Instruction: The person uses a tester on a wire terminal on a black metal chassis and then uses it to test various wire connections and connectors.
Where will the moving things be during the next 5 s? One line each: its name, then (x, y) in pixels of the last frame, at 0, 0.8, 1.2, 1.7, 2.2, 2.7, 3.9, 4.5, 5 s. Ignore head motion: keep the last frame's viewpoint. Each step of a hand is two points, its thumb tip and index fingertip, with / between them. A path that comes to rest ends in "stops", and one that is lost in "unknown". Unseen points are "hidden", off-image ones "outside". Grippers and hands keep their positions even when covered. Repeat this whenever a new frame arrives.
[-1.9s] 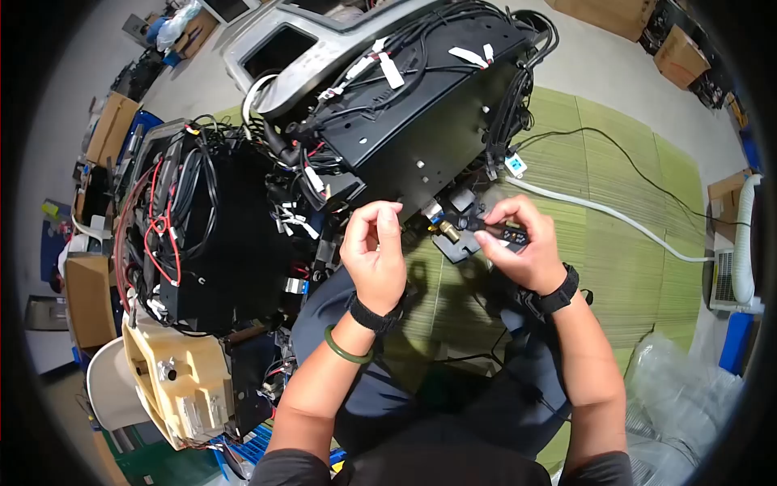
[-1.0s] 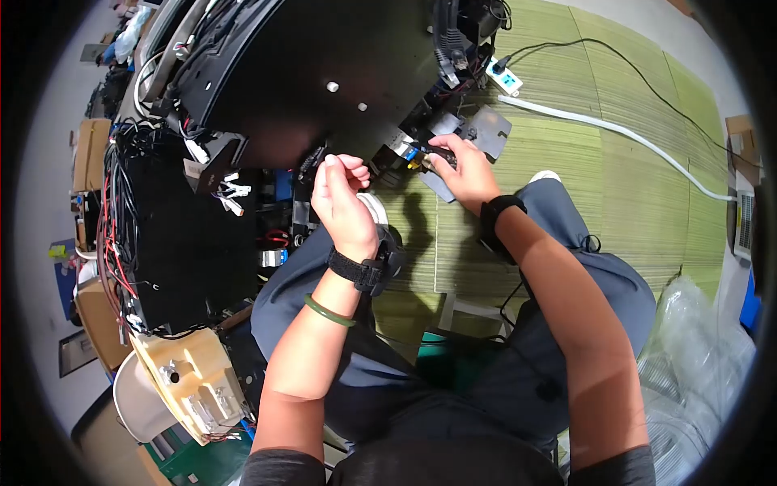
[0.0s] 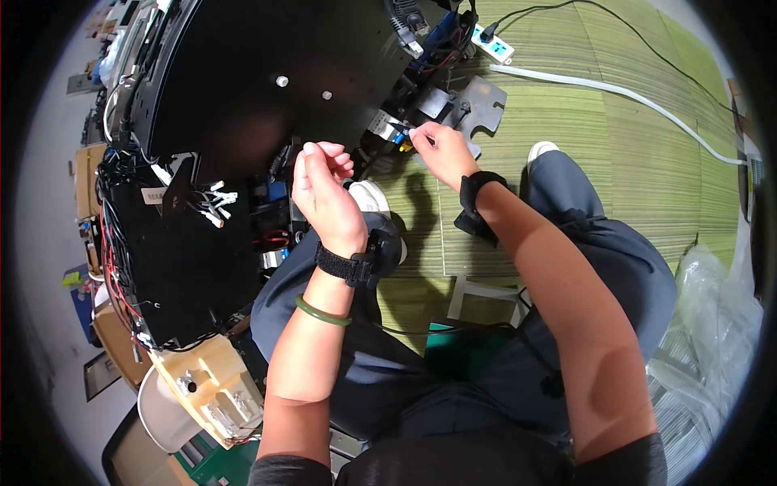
right hand: (412, 135)/(416, 142) (413, 139)/(414, 125) stops

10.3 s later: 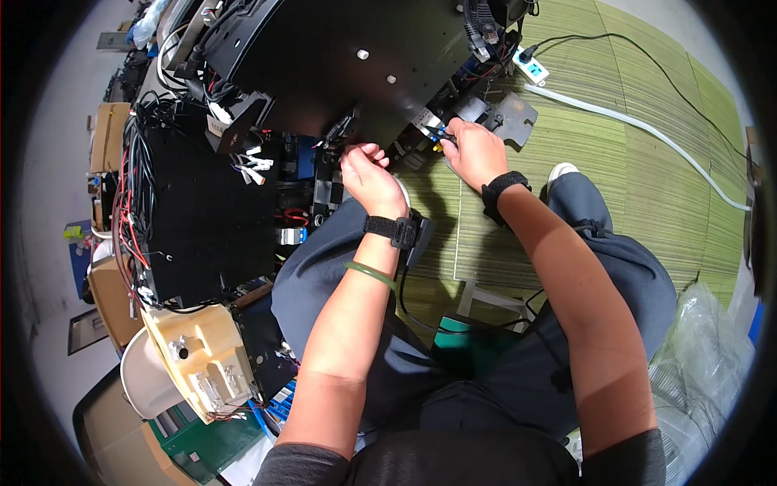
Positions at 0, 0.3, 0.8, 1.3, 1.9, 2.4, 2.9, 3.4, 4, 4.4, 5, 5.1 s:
black pen-style voltage tester: (449, 139) (449, 138) (449, 137) (449, 138) (448, 136) (508, 106) (602, 14) outside outside stops
right hand: (447, 144)/(455, 137) (447, 144)/(455, 137) (448, 143)/(455, 137) (448, 142)/(456, 137) (449, 141)/(457, 134) (508, 114)/(514, 100) (603, 23)/(608, 17) outside outside outside stops

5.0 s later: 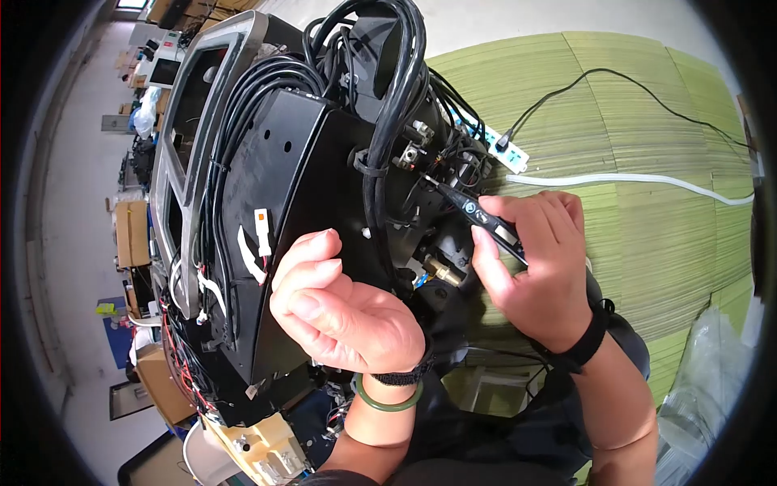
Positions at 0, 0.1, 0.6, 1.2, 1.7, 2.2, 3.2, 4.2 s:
left hand: (294, 296)/(327, 263) (295, 305)/(325, 260) (296, 320)/(324, 261) (298, 322)/(326, 263) (378, 223)/(343, 206) (380, 220)/(355, 203) unknown

